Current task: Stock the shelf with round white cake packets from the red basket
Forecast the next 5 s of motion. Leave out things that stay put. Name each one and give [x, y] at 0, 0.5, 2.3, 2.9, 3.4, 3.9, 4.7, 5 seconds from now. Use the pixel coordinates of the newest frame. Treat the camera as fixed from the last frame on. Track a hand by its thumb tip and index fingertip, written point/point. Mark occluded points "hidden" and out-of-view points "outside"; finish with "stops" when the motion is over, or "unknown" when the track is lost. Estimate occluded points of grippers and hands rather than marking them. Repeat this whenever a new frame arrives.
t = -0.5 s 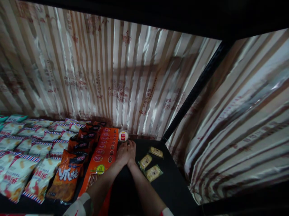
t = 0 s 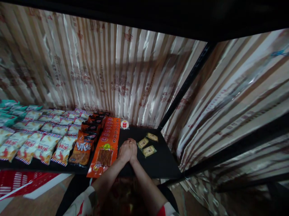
round white cake packet: hidden hidden hidden hidden hidden [110, 192] [119, 198] [122, 199]

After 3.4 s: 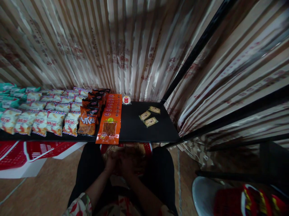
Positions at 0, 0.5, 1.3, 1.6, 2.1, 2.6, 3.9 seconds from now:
round white cake packet: hidden [118, 154] [126, 157] [128, 157] [131, 154] [132, 145] [129, 120]
left hand: [116, 156]/[115, 152] [115, 157]/[112, 149] [121, 156]/[120, 149] [122, 156]/[124, 154] [125, 154]/[125, 149] [125, 146]/[127, 142] [126, 123]/[126, 118]
right hand: [121, 161]/[119, 157] [121, 162]/[118, 157] [131, 158]/[129, 154] [133, 158]/[132, 156] [135, 154]/[135, 153] [136, 146]/[136, 144] [134, 121]/[133, 119]

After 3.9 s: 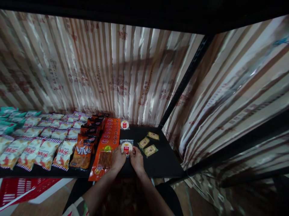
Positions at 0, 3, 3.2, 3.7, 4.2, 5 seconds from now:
round white cake packet: [126, 149] [125, 127] stops
left hand: [123, 152]/[124, 146] [126, 132]/[125, 129] [126, 132]/[125, 129] [126, 132]/[127, 130] [128, 140]/[131, 138] [127, 154]/[128, 153]
right hand: [132, 150]/[131, 147] [129, 130]/[129, 128] [129, 130]/[129, 128] [129, 131]/[130, 128] [130, 138]/[129, 134] [128, 155]/[127, 150]

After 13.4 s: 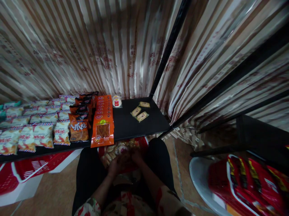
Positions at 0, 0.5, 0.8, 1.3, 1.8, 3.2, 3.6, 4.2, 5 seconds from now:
round white cake packet: hidden hidden [123, 148] [124, 154] [125, 155] [130, 155] [130, 154] [126, 150] [127, 153]
left hand: [122, 159]/[123, 157] [123, 152]/[123, 150] [127, 155]/[128, 149] [120, 156]/[123, 150] [120, 153]/[121, 150] [125, 150]/[125, 149] [124, 147]/[125, 148] unknown
right hand: [132, 154]/[129, 153] [128, 160]/[127, 159] unknown

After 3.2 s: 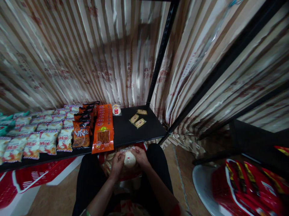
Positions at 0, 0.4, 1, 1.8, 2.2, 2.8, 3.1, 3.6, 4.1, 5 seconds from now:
round white cake packet: [129, 159] [128, 158] [124, 153] [126, 156] [125, 154] [125, 152] [125, 150] [126, 147] [125, 137] [122, 127]
right hand: [131, 149]/[132, 152] [129, 147]/[130, 151] [128, 148]/[127, 152] [128, 148]/[127, 150] [131, 144]/[128, 150] [132, 144]/[129, 150] [129, 149]/[129, 151] [131, 145]/[129, 148] [128, 137]/[128, 138] [125, 127]/[125, 126]

